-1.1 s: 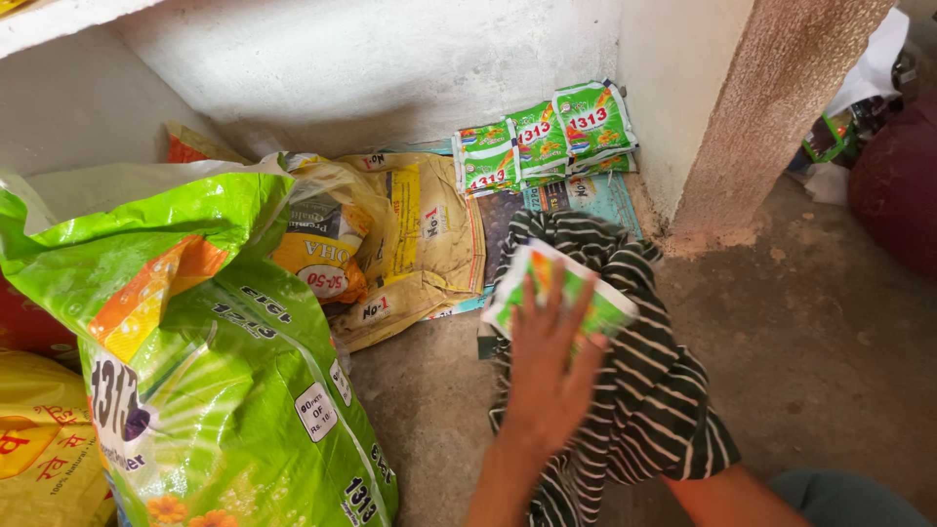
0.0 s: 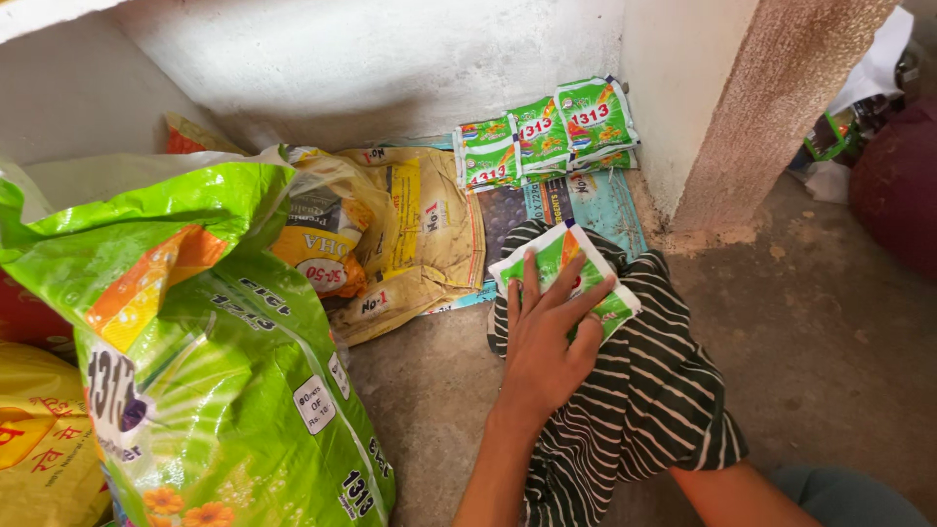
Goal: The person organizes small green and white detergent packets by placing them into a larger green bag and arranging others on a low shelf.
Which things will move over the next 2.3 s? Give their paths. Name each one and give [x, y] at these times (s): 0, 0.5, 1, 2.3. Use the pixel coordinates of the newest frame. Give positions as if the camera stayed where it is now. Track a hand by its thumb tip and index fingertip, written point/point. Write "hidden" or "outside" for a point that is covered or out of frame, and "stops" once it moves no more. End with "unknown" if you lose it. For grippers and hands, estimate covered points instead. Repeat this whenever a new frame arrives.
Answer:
small green and white detergent packet: [565, 285] [576, 283] [486, 276] [538, 158]
dark cloth with white stripes: [627, 384] [636, 378] [610, 373] [641, 342]
left hand: [594, 320]/[611, 277] [562, 301]/[559, 300] [476, 293]/[464, 288] [514, 165]/[514, 159]
right hand: [623, 323]/[589, 322] [643, 331]/[609, 328] [721, 286]/[740, 275] [551, 143]/[562, 131]

